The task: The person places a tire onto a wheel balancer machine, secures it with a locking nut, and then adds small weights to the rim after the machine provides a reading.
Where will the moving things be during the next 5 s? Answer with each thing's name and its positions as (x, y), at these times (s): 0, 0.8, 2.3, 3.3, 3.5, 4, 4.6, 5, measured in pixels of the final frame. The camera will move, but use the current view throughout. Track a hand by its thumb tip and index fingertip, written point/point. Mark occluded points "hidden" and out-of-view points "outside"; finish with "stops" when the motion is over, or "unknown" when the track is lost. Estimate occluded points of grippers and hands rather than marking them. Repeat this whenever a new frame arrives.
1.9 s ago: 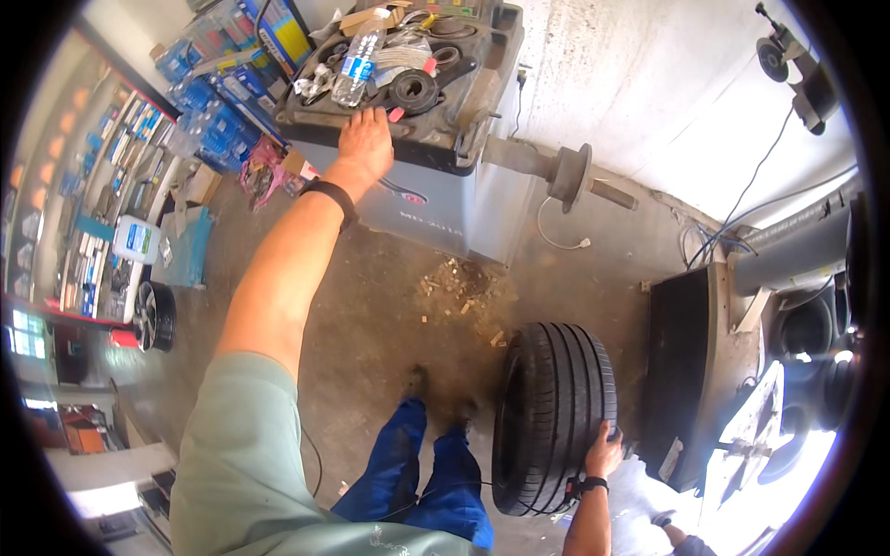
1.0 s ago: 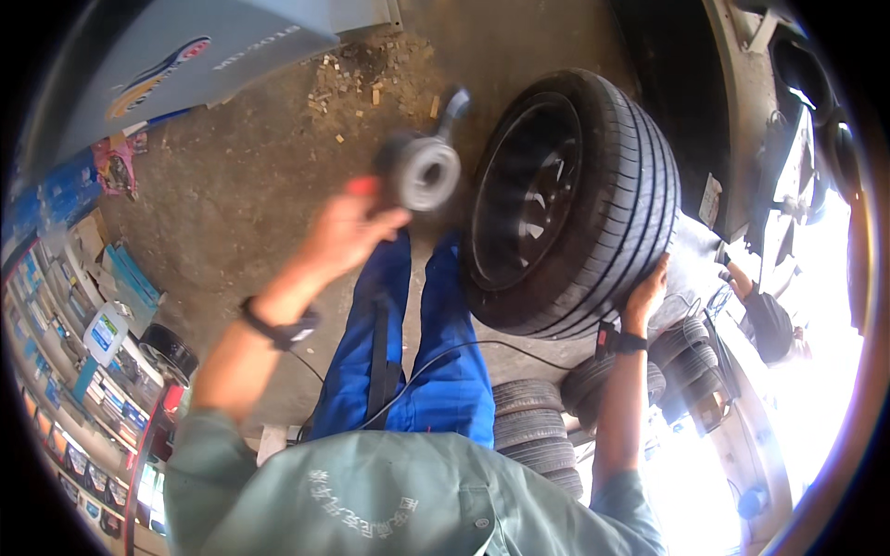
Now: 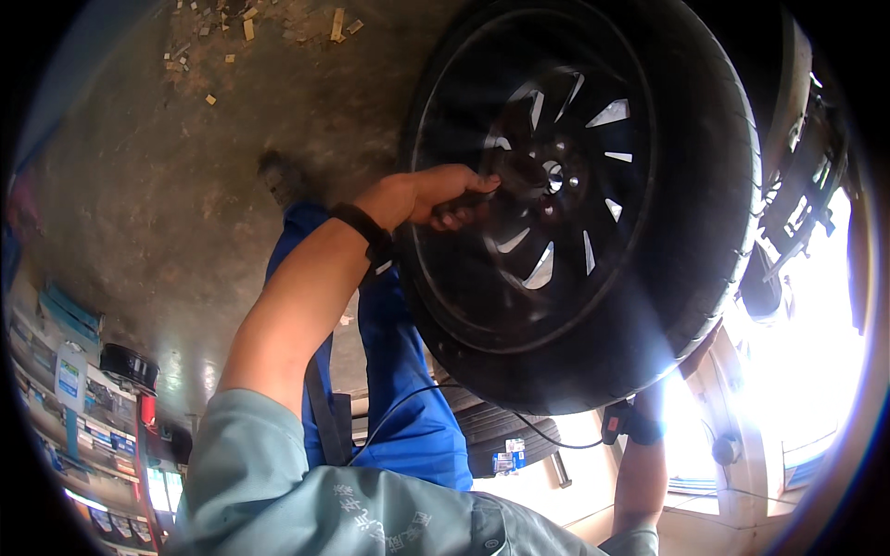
black tire on alloy wheel: (577, 195) (579, 193) (643, 177) (596, 203) (592, 211) (588, 206) (608, 176) (598, 178)
left hand: (501, 177)/(478, 214) (123, 519)/(98, 487) (178, 148)/(223, 114) (583, 315)/(502, 230) (567, 331)/(497, 245) (569, 324)/(489, 257) (609, 274)/(532, 197) (625, 156)/(517, 147)
right hand: (686, 324)/(709, 305) (702, 233)/(672, 237) (706, 233)/(674, 236) (614, 226)/(559, 215) (610, 232)/(558, 220) (605, 227)/(565, 226) (604, 217)/(577, 216) (600, 222)/(572, 225)

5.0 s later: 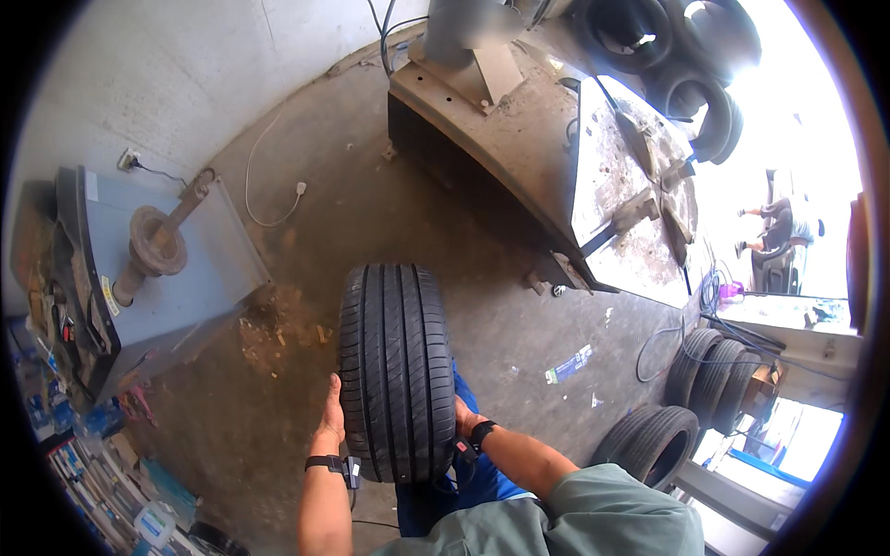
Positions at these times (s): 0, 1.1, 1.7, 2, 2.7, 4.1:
black tire on alloy wheel: (396, 373) (401, 372) (395, 374) (403, 371) (402, 328) (212, 190)
left hand: (335, 372)/(353, 377) (324, 373)/(346, 374) (329, 366)/(353, 373) (344, 365)/(368, 371) (337, 403)/(363, 383) (149, 259)/(188, 263)
right hand: (434, 388)/(419, 396) (436, 361)/(415, 370) (441, 353)/(422, 364) (454, 353)/(436, 362) (478, 335)/(452, 337) (359, 111)/(349, 141)

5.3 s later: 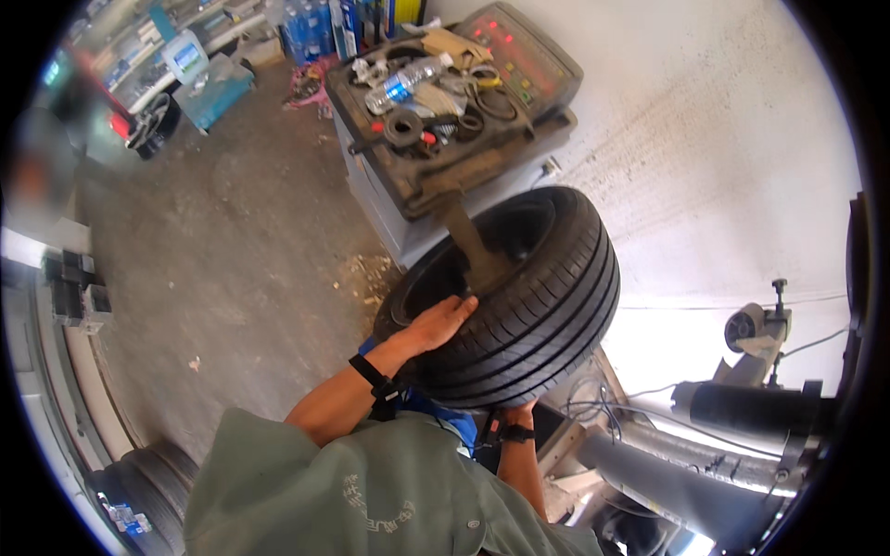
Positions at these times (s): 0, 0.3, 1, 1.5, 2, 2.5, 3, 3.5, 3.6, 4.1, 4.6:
black tire on alloy wheel: (501, 296) (501, 295) (486, 277) (492, 273) (503, 287) (473, 267) (478, 265) (473, 266) (473, 263) (467, 255) (467, 250)
small metal centering cone: (470, 124) (470, 124) (470, 124) (464, 118) (648, 271) (526, 361) (515, 326) (512, 322) (507, 318) (500, 309) hidden
left hand: (469, 298)/(461, 314) (454, 286)/(447, 308) (457, 302)/(445, 315) (449, 272)/(441, 294) (432, 247)/(446, 273) (419, 220)/(421, 238) (415, 212)/(416, 233) (406, 210)/(409, 229) (407, 211)/(408, 229) (397, 208)/(397, 225) (394, 210)/(392, 224)
right hand: (541, 374)/(521, 357) (542, 391)/(526, 377) (485, 151)/(496, 141) (464, 132)/(476, 136) (641, 287)/(626, 282) (525, 354)/(514, 355) (508, 327)/(518, 329) (500, 320)/(516, 322) (496, 321)/(513, 320) (499, 320)/(505, 318) (487, 325)/(491, 315)

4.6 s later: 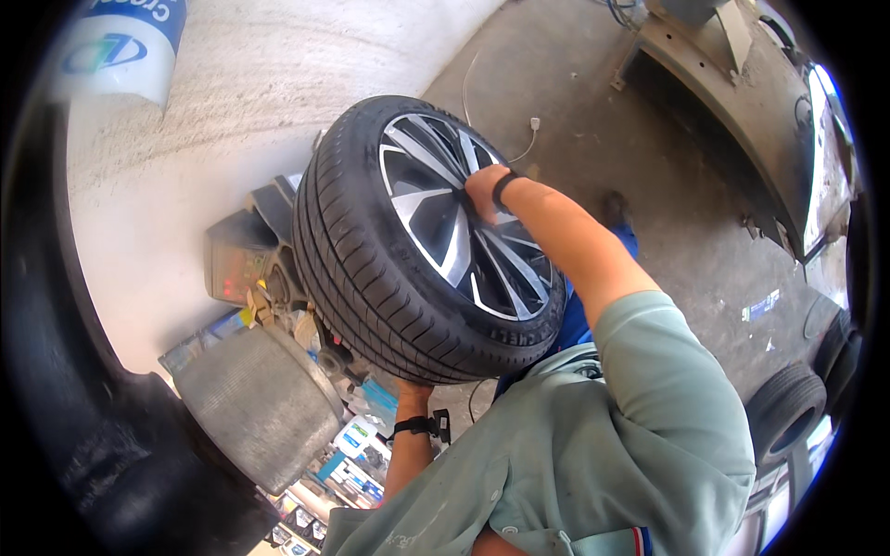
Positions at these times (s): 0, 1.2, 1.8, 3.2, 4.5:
locking wing nut with red tabs: (334, 356) (334, 356) (334, 356) (334, 356) (570, 142)
black tire changer helper arm: (167, 493) (167, 493) hidden (161, 48) (161, 48)
left hand: (393, 350)/(412, 334) (389, 338)/(413, 318) (412, 332)/(430, 310) (446, 314)/(456, 299) (418, 333)/(435, 315)
right hand: (503, 217)/(494, 205) (484, 202)/(484, 169) (122, 500)/(42, 182) (342, 314)/(327, 316) (568, 187)/(578, 197)

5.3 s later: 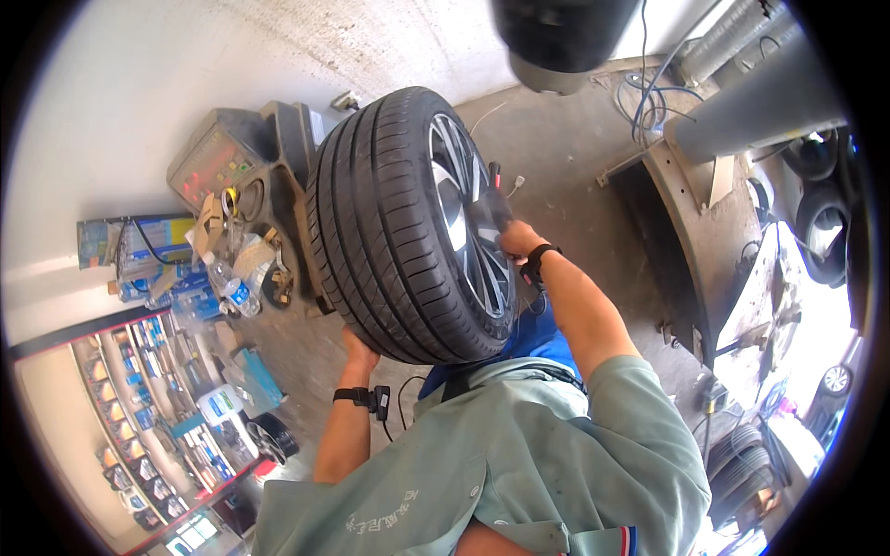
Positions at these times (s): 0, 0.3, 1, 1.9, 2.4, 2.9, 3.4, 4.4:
black tire on alloy wheel: (410, 227) (410, 229) (408, 230) (414, 227) (404, 228) (397, 234) (395, 235) (388, 239)
left hand: (351, 311)/(370, 301) (360, 315)/(377, 304) (348, 318)/(367, 306) (347, 296)/(374, 290) (346, 298)/(371, 291) (339, 310)/(364, 302) (338, 320)/(363, 314) (338, 330)/(358, 316)
right hand: (500, 240)/(505, 249) (507, 237)/(516, 239) (506, 243)/(511, 241) (471, 255)/(488, 252) (472, 271)/(481, 268) (496, 242)/(511, 240) (503, 241)/(514, 244) (494, 243)/(501, 248)

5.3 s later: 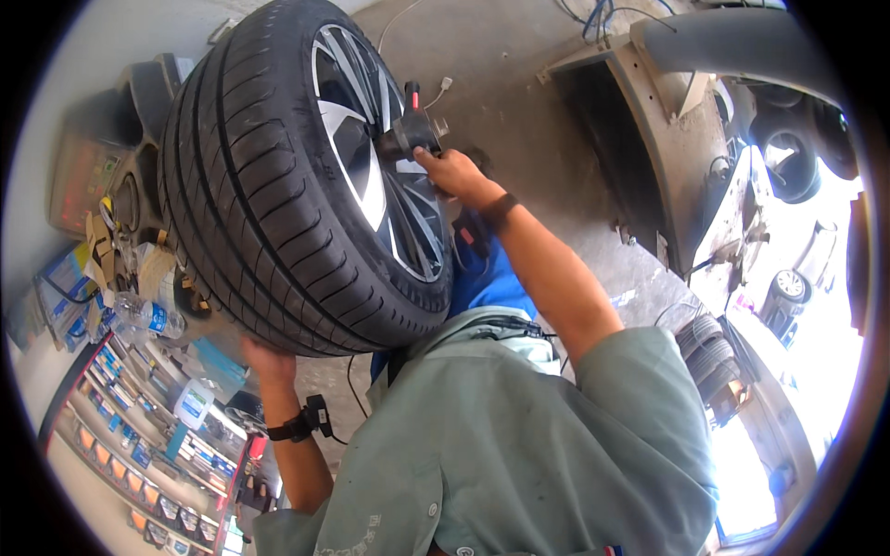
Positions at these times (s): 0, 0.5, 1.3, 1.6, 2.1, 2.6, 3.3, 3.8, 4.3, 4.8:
black tire on alloy wheel: (309, 178) (306, 182) (308, 176) (316, 177) (308, 186) (319, 201) (323, 202) (305, 189) (305, 220) (307, 207)
locking wing nut with red tabs: (413, 133) (411, 136) (413, 137) (413, 137) (416, 141) (423, 138) (425, 136) (448, 121) (435, 127) (445, 103)
left hand: (243, 320)/(259, 291) (244, 324)/(253, 297) (227, 314)/(235, 287) (224, 302)/(236, 275) (237, 308)/(247, 283) (254, 329)/(265, 307) (252, 330)/(259, 306) (261, 282)/(277, 274) (263, 289)/(289, 282) (266, 287)/(288, 278)
right hand: (415, 150)/(433, 183) (415, 148)/(431, 179) (389, 237)/(411, 232) (399, 242)/(414, 234) (404, 95)/(426, 84) (456, 148)/(450, 172) (463, 138)/(458, 173) (419, 58)/(440, 67) (453, 129)/(455, 149) (441, 70)/(460, 95)

